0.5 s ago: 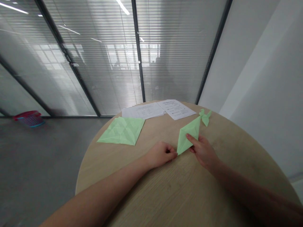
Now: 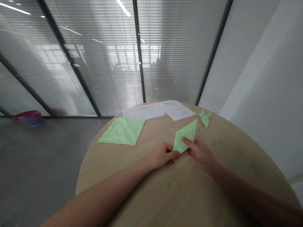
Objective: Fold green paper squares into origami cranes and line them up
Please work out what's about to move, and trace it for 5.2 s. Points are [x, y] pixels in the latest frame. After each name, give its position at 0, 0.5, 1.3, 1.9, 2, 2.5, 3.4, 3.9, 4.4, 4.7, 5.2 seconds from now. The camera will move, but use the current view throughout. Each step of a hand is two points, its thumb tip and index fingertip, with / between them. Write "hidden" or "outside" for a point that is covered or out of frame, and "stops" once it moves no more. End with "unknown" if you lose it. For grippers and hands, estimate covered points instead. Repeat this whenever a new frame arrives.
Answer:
green diamond-shaped folded paper: [185, 137] [188, 137] [179, 144] [177, 143] [177, 143] [175, 143] [179, 141] [179, 143] [179, 143] [179, 145] [177, 142]
left hand: [180, 153]/[176, 161] [181, 152]/[177, 160] [172, 143]/[175, 133] [172, 138]/[173, 138] [173, 139]/[173, 140] [176, 143]/[175, 141] [176, 141]/[173, 138] [175, 140]/[173, 148] [176, 142]/[173, 149] [177, 145]/[172, 150] [173, 138]/[169, 146]
right hand: [181, 138]/[184, 145] [184, 135]/[185, 142] [175, 145]/[177, 148] [181, 141]/[182, 134] [181, 141]/[182, 139] [181, 143]/[179, 144] [181, 141]/[185, 138] [178, 143]/[176, 144] [178, 144]/[176, 145] [177, 146]/[176, 147] [179, 142]/[176, 147]

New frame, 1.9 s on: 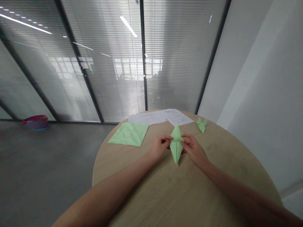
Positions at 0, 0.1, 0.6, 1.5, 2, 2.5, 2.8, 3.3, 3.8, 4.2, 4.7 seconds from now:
left hand: [172, 140]/[173, 140] [173, 141]/[174, 142] [176, 145]/[175, 143] [176, 143]/[173, 141] [175, 142]/[174, 149] [176, 143]/[174, 150] [177, 146]/[173, 151] [174, 140]/[170, 147] [171, 139]/[171, 141] [173, 146]/[175, 140] [170, 137]/[170, 140]
right hand: [180, 143]/[181, 137] [180, 143]/[181, 141] [181, 145]/[179, 146] [180, 143]/[184, 141] [178, 145]/[176, 146] [178, 145]/[176, 147] [177, 147]/[176, 148] [179, 144]/[176, 149] [179, 142]/[176, 147] [180, 141]/[177, 145] [182, 141]/[182, 139]

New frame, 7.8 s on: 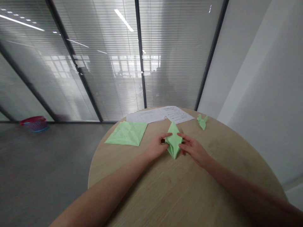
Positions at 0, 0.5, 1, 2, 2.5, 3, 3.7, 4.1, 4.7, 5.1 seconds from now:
green diamond-shaped folded paper: [174, 140] [173, 140] [175, 140] [175, 141] [176, 143] [179, 144] [173, 143] [173, 146] [170, 148] [170, 147]
left hand: [168, 147]/[172, 135] [169, 146]/[171, 134] [168, 147]/[171, 133] [168, 140]/[172, 135] [169, 143]/[175, 140] [171, 137]/[176, 138] [170, 137]/[168, 131] [171, 140]/[172, 141] [173, 143]/[172, 141] [171, 140]/[171, 137]
right hand: [178, 145]/[176, 134] [178, 147]/[176, 133] [181, 145]/[177, 132] [181, 142]/[179, 136] [179, 147]/[179, 141] unknown

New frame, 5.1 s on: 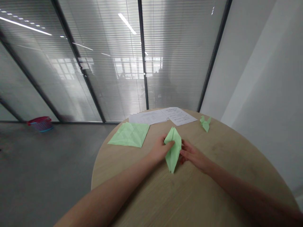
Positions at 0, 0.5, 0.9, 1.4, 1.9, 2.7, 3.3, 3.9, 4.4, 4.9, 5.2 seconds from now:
green diamond-shaped folded paper: [173, 149] [177, 148] [176, 151] [176, 153] [175, 158] [173, 165] [178, 148] [179, 150] [179, 149] [181, 149] [181, 150]
left hand: [174, 142]/[174, 139] [175, 142]/[178, 143] [175, 140]/[176, 144] [169, 133]/[173, 137] [169, 133]/[174, 137] [170, 134]/[174, 139] [177, 140]/[175, 148] [178, 144]/[175, 153] [176, 143]/[173, 152] [175, 143]/[173, 149] [174, 143]/[171, 149]
right hand: [178, 151]/[173, 141] [176, 153]/[179, 133] [176, 156]/[176, 136] [176, 154]/[174, 138] [176, 149]/[174, 144] [175, 159]/[182, 159] [181, 145]/[187, 148] [178, 147]/[177, 149] [178, 148]/[178, 151] [179, 147]/[182, 153] [179, 147]/[181, 152]

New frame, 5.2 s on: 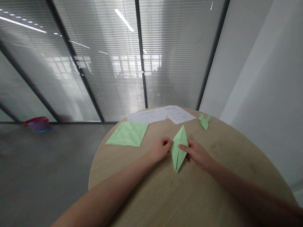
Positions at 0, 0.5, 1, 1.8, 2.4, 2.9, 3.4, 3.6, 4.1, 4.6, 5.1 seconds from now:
green diamond-shaped folded paper: [180, 148] [180, 147] [180, 148] [180, 147] [181, 147] [180, 148] [179, 149] [179, 150] [175, 145] [173, 145] [174, 147]
left hand: [173, 141]/[170, 148] [174, 141]/[171, 146] [175, 139]/[172, 146] [178, 144]/[174, 147] [173, 139]/[172, 141] [177, 144]/[174, 144] [180, 147]/[176, 138] [179, 147]/[177, 143] [177, 143]/[173, 143] [175, 143]/[174, 143] [177, 143]/[174, 138]
right hand: [177, 146]/[180, 150] [178, 144]/[180, 149] [178, 145]/[178, 148] [178, 144]/[178, 148] [179, 144]/[179, 147] [178, 144]/[178, 147] [178, 146]/[176, 146] [177, 146]/[176, 148] [182, 140]/[179, 146] [180, 142]/[181, 143] [178, 145]/[183, 146]

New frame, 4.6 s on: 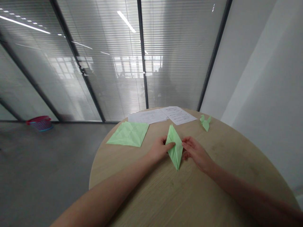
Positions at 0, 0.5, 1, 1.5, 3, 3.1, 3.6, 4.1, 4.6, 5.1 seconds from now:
green diamond-shaped folded paper: [174, 146] [175, 148] [174, 147] [174, 148] [178, 147] [178, 147] [178, 148] [180, 144] [174, 139] [177, 142]
left hand: [176, 144]/[175, 144] [177, 144]/[175, 139] [177, 145]/[173, 134] [175, 146]/[174, 136] [174, 145]/[172, 143] [174, 145]/[174, 146] [174, 148]/[181, 147] [183, 154]/[181, 144] [171, 139]/[172, 145] [175, 143]/[176, 145]
right hand: [181, 143]/[181, 144] [178, 146]/[183, 147] [178, 148]/[182, 147] [178, 148]/[182, 147] [179, 145]/[178, 152] [179, 145]/[178, 152] [183, 142]/[180, 150] [179, 146]/[179, 151] [180, 144]/[179, 149] [177, 147]/[177, 147]

